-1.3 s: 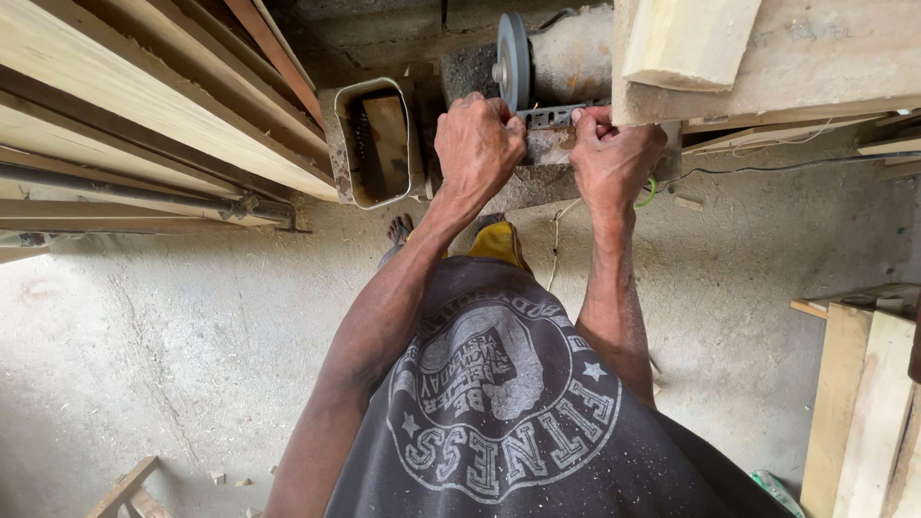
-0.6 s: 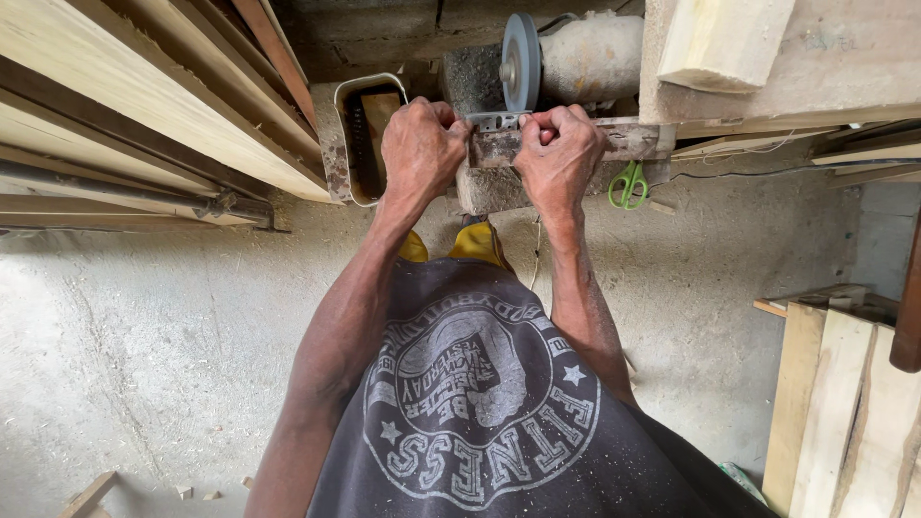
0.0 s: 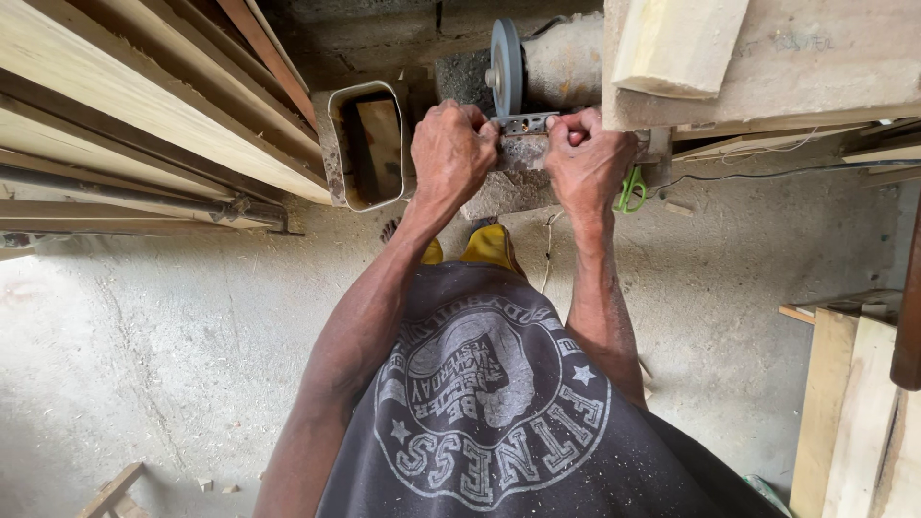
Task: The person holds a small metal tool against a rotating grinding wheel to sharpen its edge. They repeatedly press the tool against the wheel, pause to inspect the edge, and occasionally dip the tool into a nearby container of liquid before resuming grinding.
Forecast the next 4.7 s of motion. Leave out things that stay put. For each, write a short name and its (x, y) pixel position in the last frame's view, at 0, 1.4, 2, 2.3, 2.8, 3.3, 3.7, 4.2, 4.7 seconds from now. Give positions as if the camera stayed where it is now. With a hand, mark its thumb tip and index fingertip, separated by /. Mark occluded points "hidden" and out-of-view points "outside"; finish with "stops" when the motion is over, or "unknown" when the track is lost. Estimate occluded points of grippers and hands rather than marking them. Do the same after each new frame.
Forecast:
small slotted metal blade: (524, 124) (498, 119) (544, 116) (525, 120) (481, 123) (513, 121) (542, 118) (498, 123) (482, 122)
left hand: (489, 125)/(479, 124) (466, 124)/(455, 124) (504, 119)/(497, 112) (486, 122)/(479, 119) (445, 125)/(441, 127) (477, 125)/(471, 124) (503, 123)/(494, 116) (463, 129)/(457, 128) (447, 129)/(443, 134)
right hand: (561, 123)/(563, 132) (532, 119)/(537, 127) (579, 115)/(589, 117) (562, 117)/(564, 125) (520, 118)/(522, 127) (552, 120)/(554, 129) (577, 120)/(585, 121) (536, 124)/(537, 127) (521, 124)/(522, 128)

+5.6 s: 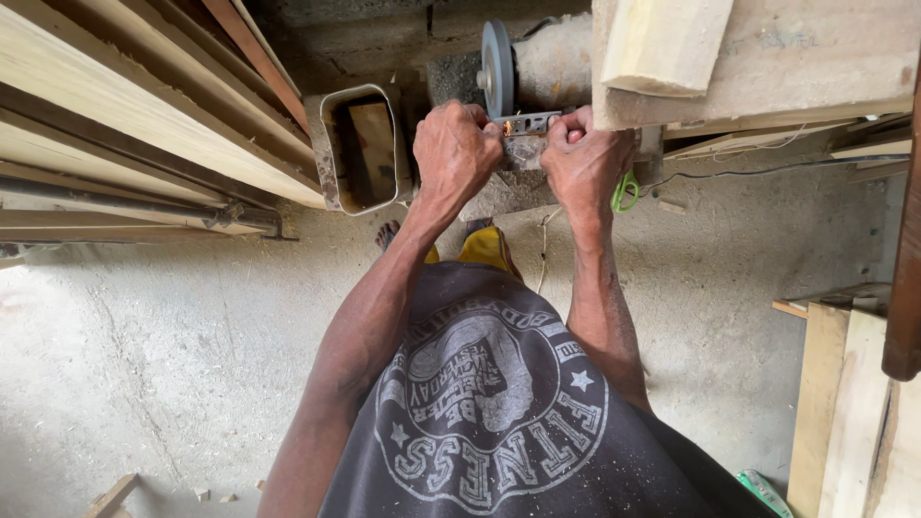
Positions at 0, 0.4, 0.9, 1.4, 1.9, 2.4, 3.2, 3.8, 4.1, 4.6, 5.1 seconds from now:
small slotted metal blade: (527, 124) (491, 125) (474, 125) (526, 122) (515, 124) (463, 130) (262, 243) (267, 235) (269, 232) (338, 235) (470, 193)
left hand: (490, 126)/(484, 120) (454, 131)/(450, 132) (438, 132)/(434, 134) (488, 126)/(481, 120) (478, 128)/(471, 123) (431, 132)/(423, 133) (245, 243)/(244, 232) (231, 278)/(231, 268) (243, 261)/(230, 241) (310, 234)/(299, 220) (440, 202)/(434, 186)
right hand: (561, 127)/(565, 131) (528, 124)/(530, 130) (511, 125)/(515, 130) (561, 125)/(563, 134) (549, 124)/(552, 129) (499, 127)/(504, 134) (284, 254)/(283, 253) (310, 223)/(301, 210) (290, 217)/(283, 214) (364, 237)/(362, 225) (507, 194)/(506, 183)

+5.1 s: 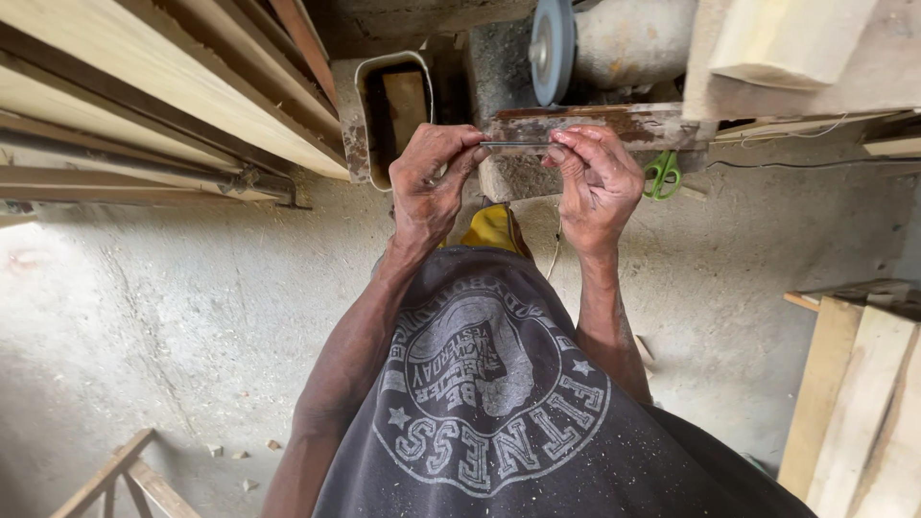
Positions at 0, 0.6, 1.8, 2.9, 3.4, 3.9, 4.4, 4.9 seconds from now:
small slotted metal blade: (517, 144) (544, 98) (563, 100) (557, 98) (582, 94) (537, 98) (521, 98) (574, 99)
left hand: (483, 153)/(480, 135) (510, 104)/(502, 95) (522, 97)/(521, 100) (520, 98)/(512, 103) (544, 98)/(535, 94) (502, 100)/(493, 102) (486, 99)/(480, 105) (536, 99)/(528, 99)
right hand: (556, 147)/(556, 134) (576, 99)/(587, 98) (600, 99)/(604, 107) (596, 98)/(598, 106) (616, 100)/(623, 105) (578, 100)/(577, 107) (561, 97)/(565, 104) (612, 103)/(614, 107)

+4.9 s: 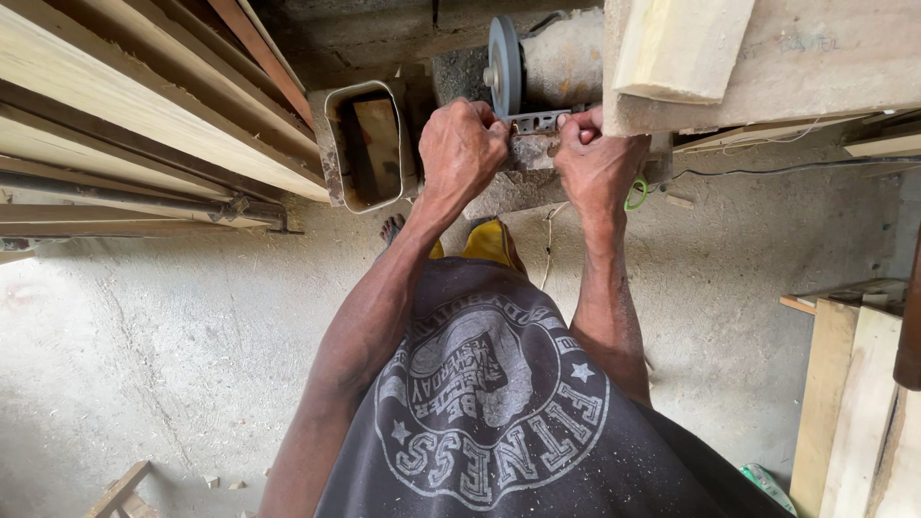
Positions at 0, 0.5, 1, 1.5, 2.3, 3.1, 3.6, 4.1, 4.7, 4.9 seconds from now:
small slotted metal blade: (534, 122) (519, 124) (465, 132) (334, 173) (297, 208) (339, 207) (424, 171) (508, 123) (513, 125) (533, 122)
left hand: (496, 125)/(490, 125) (483, 126)/(479, 128) (432, 133)/(427, 136) (311, 195)/(314, 194) (272, 249)/(263, 233) (312, 214)/(300, 197) (396, 182)/(385, 164) (473, 128)/(469, 116) (483, 127)/(467, 129) (500, 124)/(489, 128)
right hand: (571, 124)/(573, 127) (557, 123)/(561, 129) (502, 129)/(507, 134) (344, 160)/(348, 156) (315, 188)/(309, 184) (364, 210)/(357, 195) (461, 172)/(457, 161) (542, 125)/(546, 119) (546, 123)/(554, 125) (571, 122)/(573, 128)

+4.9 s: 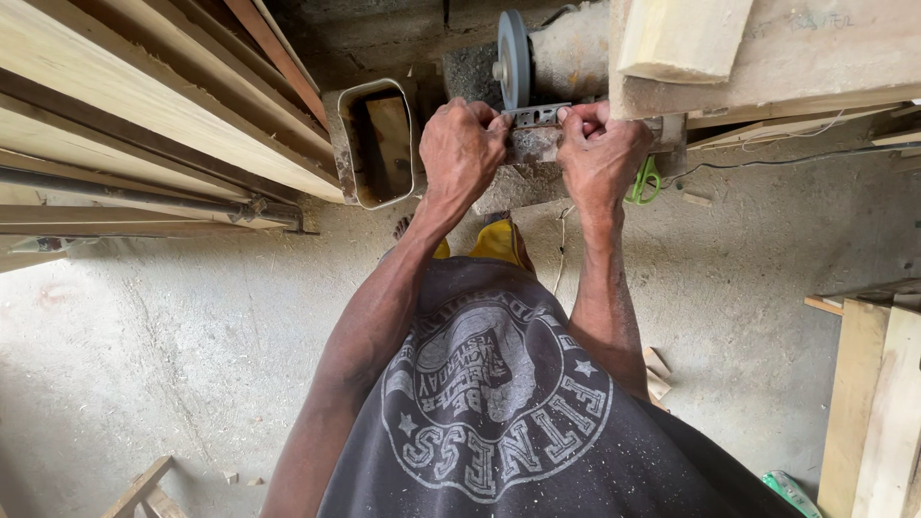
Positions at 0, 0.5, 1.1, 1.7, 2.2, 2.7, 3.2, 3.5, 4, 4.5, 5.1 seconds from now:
small slotted metal blade: (535, 115) (520, 116) (483, 120) (549, 111) (511, 120) (488, 122) (529, 118) (544, 117) (507, 118) (485, 121) (518, 120)
left hand: (503, 118)/(493, 123) (483, 117)/(478, 120) (453, 121)/(448, 126) (507, 113)/(503, 109) (476, 124)/(472, 129) (454, 126)/(451, 133) (493, 122)/(488, 123) (508, 120)/(501, 116) (473, 124)/(468, 128) (451, 127)/(447, 134) (481, 123)/(476, 127)
right hand: (573, 115)/(575, 121) (559, 112)/(563, 118) (520, 115)/(526, 122) (592, 105)/(600, 111) (550, 117)/(550, 124) (525, 118)/(529, 126) (564, 118)/(569, 123) (582, 117)/(588, 116) (545, 116)/(547, 119) (521, 119)/(524, 123) (556, 119)/(558, 125)

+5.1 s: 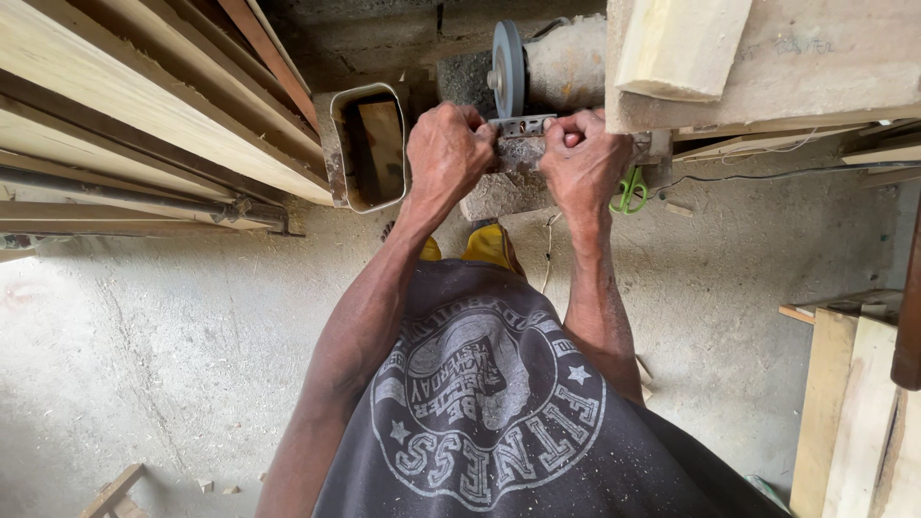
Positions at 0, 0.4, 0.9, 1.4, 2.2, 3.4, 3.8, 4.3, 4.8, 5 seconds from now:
small slotted metal blade: (521, 125) (541, 122) (500, 127) (389, 164) hidden (425, 180) (493, 148) (523, 122) (551, 122) (556, 119)
left hand: (485, 127)/(479, 130) (500, 127)/(496, 123) (466, 128)/(459, 134) (363, 171)/(360, 171) (281, 265)/(282, 261) (394, 185)/(386, 166) (460, 158)/(455, 140) (493, 126)/(485, 120) (520, 123)/(505, 125) (523, 119)/(510, 117)
right hand: (559, 126)/(560, 132) (576, 124)/(581, 127) (534, 125)/(537, 131) (410, 158)/(416, 157) (352, 187)/(350, 184) (457, 183)/(456, 170) (530, 156)/(532, 145) (555, 121)/(561, 119) (588, 121)/(588, 128) (591, 121)/(592, 128)

